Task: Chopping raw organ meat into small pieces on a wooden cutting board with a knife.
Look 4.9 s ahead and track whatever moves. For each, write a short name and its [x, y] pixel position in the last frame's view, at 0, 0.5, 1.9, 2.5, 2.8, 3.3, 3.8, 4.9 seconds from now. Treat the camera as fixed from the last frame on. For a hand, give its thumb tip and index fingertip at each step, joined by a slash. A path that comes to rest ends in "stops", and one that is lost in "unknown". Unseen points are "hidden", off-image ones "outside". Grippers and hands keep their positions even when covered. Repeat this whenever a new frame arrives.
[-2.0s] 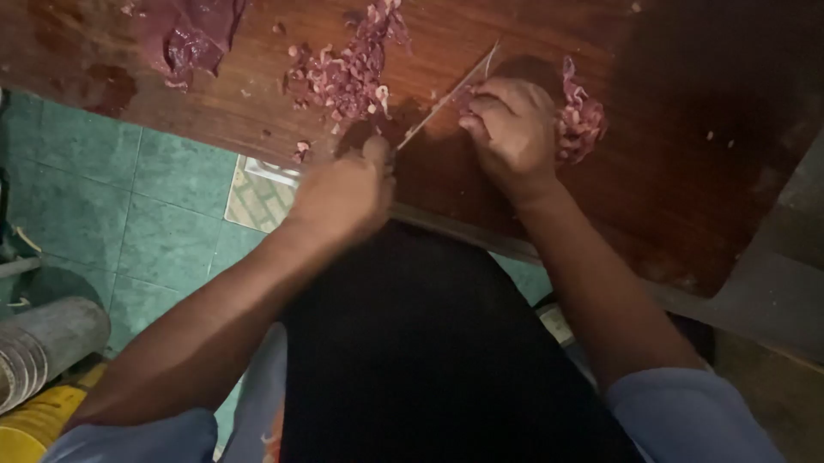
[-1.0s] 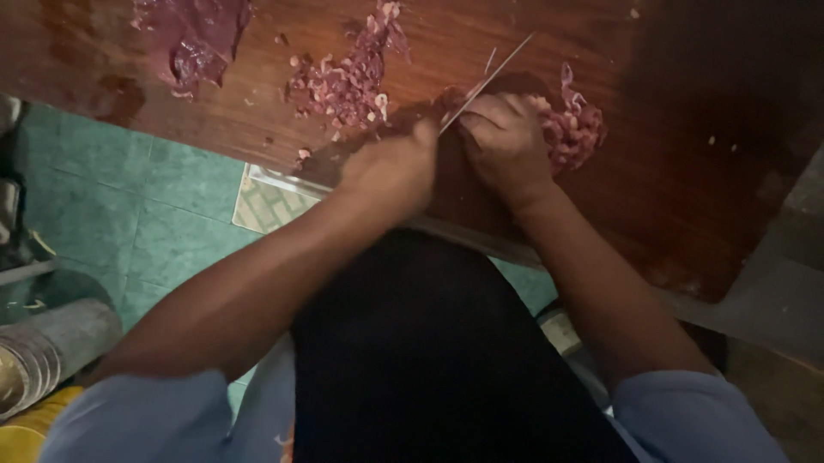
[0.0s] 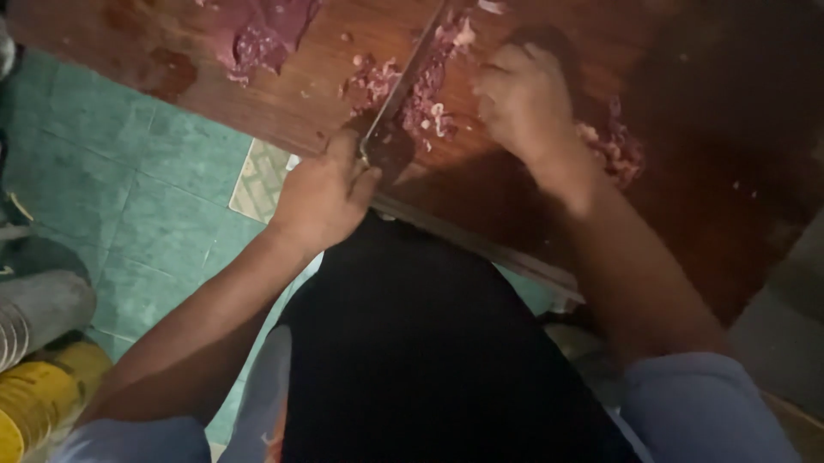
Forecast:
kitchen knife: [398, 89] [464, 106] [562, 100] [526, 129] [522, 132] [447, 98] [519, 140] [482, 134]
bunch of raw meat strips: [592, 152] [592, 152] [600, 156] [605, 160] [600, 158] [596, 163] [603, 162] [566, 158]
left hand: [372, 171]/[355, 150] [389, 171]/[401, 155] [497, 147]/[498, 138] [464, 188]/[459, 179] [454, 193]/[457, 181] [436, 185]/[401, 155] [463, 199]/[445, 188] [435, 190]/[419, 181]
right hand: [483, 88]/[474, 91] [498, 102]/[491, 104] [516, 139]/[523, 137] [516, 140]/[524, 144] [518, 139]/[524, 143] [519, 151]/[525, 144] [532, 157]/[536, 148] [533, 192]/[558, 127]

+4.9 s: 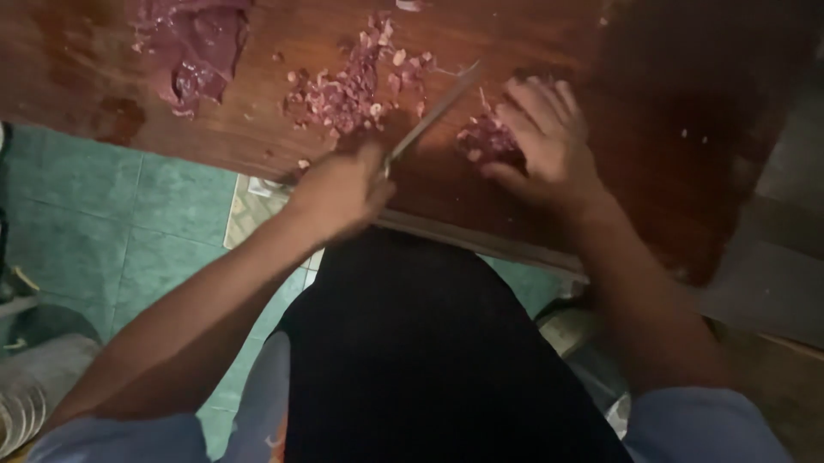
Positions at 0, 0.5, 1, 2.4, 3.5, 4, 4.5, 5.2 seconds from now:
kitchen knife: [425, 125] [419, 49] [432, 99] [472, 104] [450, 54] [439, 123] [488, 92] [433, 118]
bunch of raw meat strips: [509, 134] [500, 130] [504, 140] [525, 142] [502, 115] [514, 141] [524, 143] [516, 139]
pile of chopped meat: [348, 87] [363, 56] [357, 71] stops
left hand: [389, 185]/[374, 179] [353, 128]/[361, 87] [370, 171]/[375, 130] [413, 161]/[406, 157] [401, 125]/[403, 108] [391, 199]/[374, 185] [435, 159]/[429, 146] [368, 183]/[373, 174]
right hand: [482, 171]/[498, 106] [483, 140]/[505, 109] [449, 142]/[478, 95] [460, 123]/[472, 124] [472, 96]/[463, 75] [455, 129]/[458, 131] [459, 134]/[464, 135] [455, 121]/[453, 112]

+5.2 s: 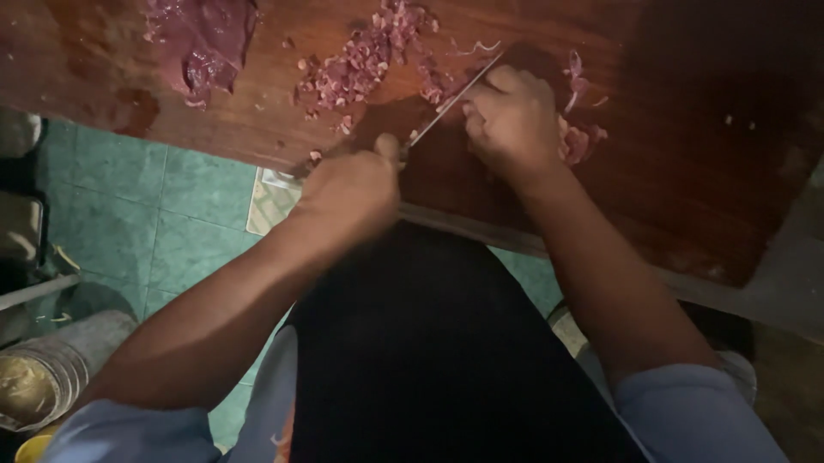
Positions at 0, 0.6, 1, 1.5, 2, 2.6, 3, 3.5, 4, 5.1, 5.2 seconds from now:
kitchen knife: [445, 108] [462, 74] [470, 130] [511, 91] [435, 58] [523, 87] [527, 83] [450, 90] [491, 112] [462, 117] [460, 115]
left hand: [377, 178]/[383, 168] [402, 147]/[399, 141] [396, 204]/[402, 189] [461, 141]/[455, 131] [403, 146]/[384, 129] [460, 155]/[455, 143] [467, 144]/[455, 138] [400, 168]/[386, 149] [432, 176]/[424, 165] [396, 184]/[395, 169] [397, 184]/[398, 176]
right hand: [469, 111]/[467, 100] [500, 113]/[503, 110] [493, 126]/[490, 108] [478, 129]/[486, 118] [477, 147]/[507, 98] [482, 137]/[492, 120] [487, 139]/[490, 123] [480, 125]/[505, 101] [485, 128]/[492, 122] [473, 108]/[485, 103] [473, 106]/[482, 108]

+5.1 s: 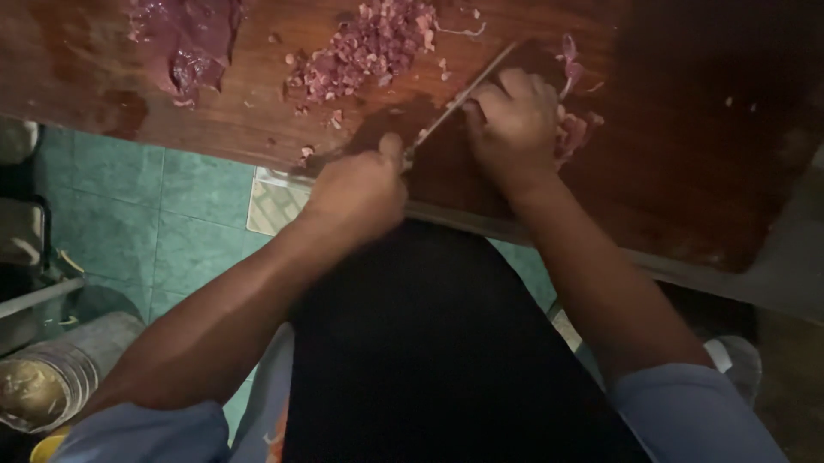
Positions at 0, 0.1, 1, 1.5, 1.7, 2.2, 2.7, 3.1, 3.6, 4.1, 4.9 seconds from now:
kitchen knife: [453, 108] [452, 106] [467, 113] [522, 66] [486, 87] [467, 92] [512, 87] [507, 92] [439, 64] [479, 54] [479, 137]
bunch of raw meat strips: [530, 126] [531, 123] [529, 121] [537, 123] [538, 122] [521, 125] [538, 124] [540, 124] [515, 141] [515, 141] [540, 131]
left hand: [389, 179]/[388, 164] [390, 179]/[391, 171] [411, 184]/[398, 172] [467, 143]/[458, 129] [424, 158]/[412, 144] [415, 181]/[398, 160] [459, 162]/[448, 151] [456, 153]/[448, 147] [400, 157]/[381, 145] [426, 146]/[424, 131] [419, 212]/[411, 204]
right hand: [464, 99]/[476, 93] [464, 97]/[474, 98] [488, 126]/[492, 108] [489, 116]/[489, 111] [478, 117]/[482, 106] [489, 128]/[495, 107] [494, 116]/[494, 104] [497, 117]/[499, 122] [486, 62]/[462, 52] [477, 79]/[476, 81] [496, 130]/[502, 123]

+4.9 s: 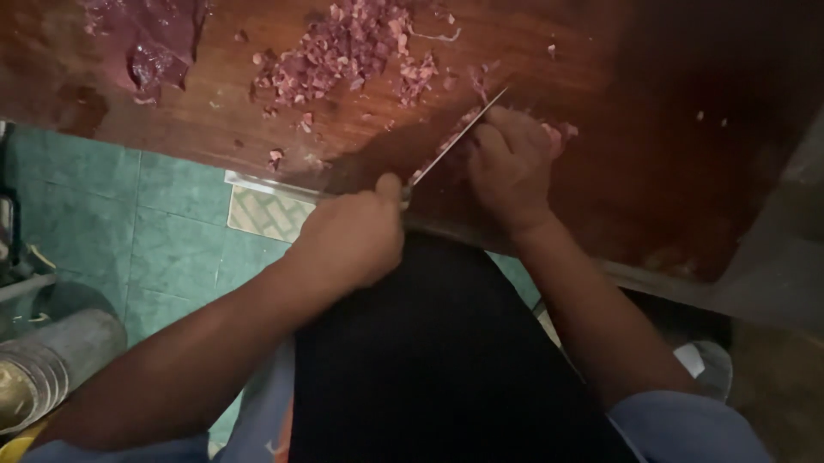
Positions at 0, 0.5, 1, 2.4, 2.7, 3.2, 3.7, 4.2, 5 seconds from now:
kitchen knife: [451, 144] [499, 91] [434, 35] [318, 87] [362, 83] [425, 101] [423, 125] [473, 82] [434, 122]
bunch of raw meat strips: [515, 139] [521, 136] [510, 140] [485, 144] [488, 133] [499, 130] [519, 135] [518, 135] [513, 135]
pile of chopped meat: [335, 57] [335, 57] [332, 52] [346, 51] [354, 46] stops
left hand: [389, 219]/[382, 210] [438, 162]/[433, 155] [390, 115]/[389, 98] [254, 124]/[243, 101] [307, 130]/[294, 109] [358, 156]/[345, 145] [360, 176]/[344, 170] [402, 138]/[394, 129] [374, 183]/[363, 173]
right hand: [472, 136]/[478, 130] [482, 136]/[483, 137] [478, 130]/[476, 150] [475, 156]/[509, 95] [457, 147]/[488, 101] [443, 118]/[467, 97] [460, 113]/[461, 108] [455, 120]/[460, 118] [451, 120]/[463, 108]

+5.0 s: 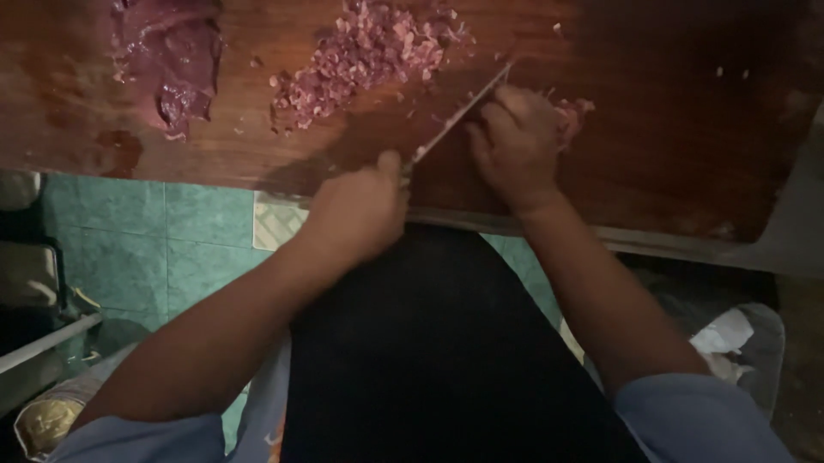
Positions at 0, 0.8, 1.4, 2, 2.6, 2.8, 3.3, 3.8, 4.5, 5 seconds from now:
kitchen knife: [453, 121] [461, 124] [474, 125] [492, 108] [519, 88] [485, 119] [467, 86] [520, 72] [497, 64] [433, 127]
bunch of raw meat strips: [533, 122] [541, 125] [543, 125] [541, 123] [541, 122] [546, 122] [524, 131] [521, 136] [514, 143] [514, 143]
left hand: [402, 188]/[390, 179] [411, 195]/[398, 181] [423, 190]/[416, 178] [437, 185]/[421, 168] [462, 159]/[454, 152] [424, 178]/[414, 173] [413, 153]/[396, 145] [452, 147]/[455, 134] [432, 138]/[432, 125] [373, 197]/[365, 190]
right hand: [470, 117]/[480, 103] [469, 125]/[479, 120] [482, 131]/[489, 120] [483, 134]/[496, 116] [494, 131]/[492, 121] [490, 132]/[496, 118] [506, 103]/[510, 94] [501, 99]/[505, 104] [489, 77]/[496, 75] [498, 79]/[509, 93]

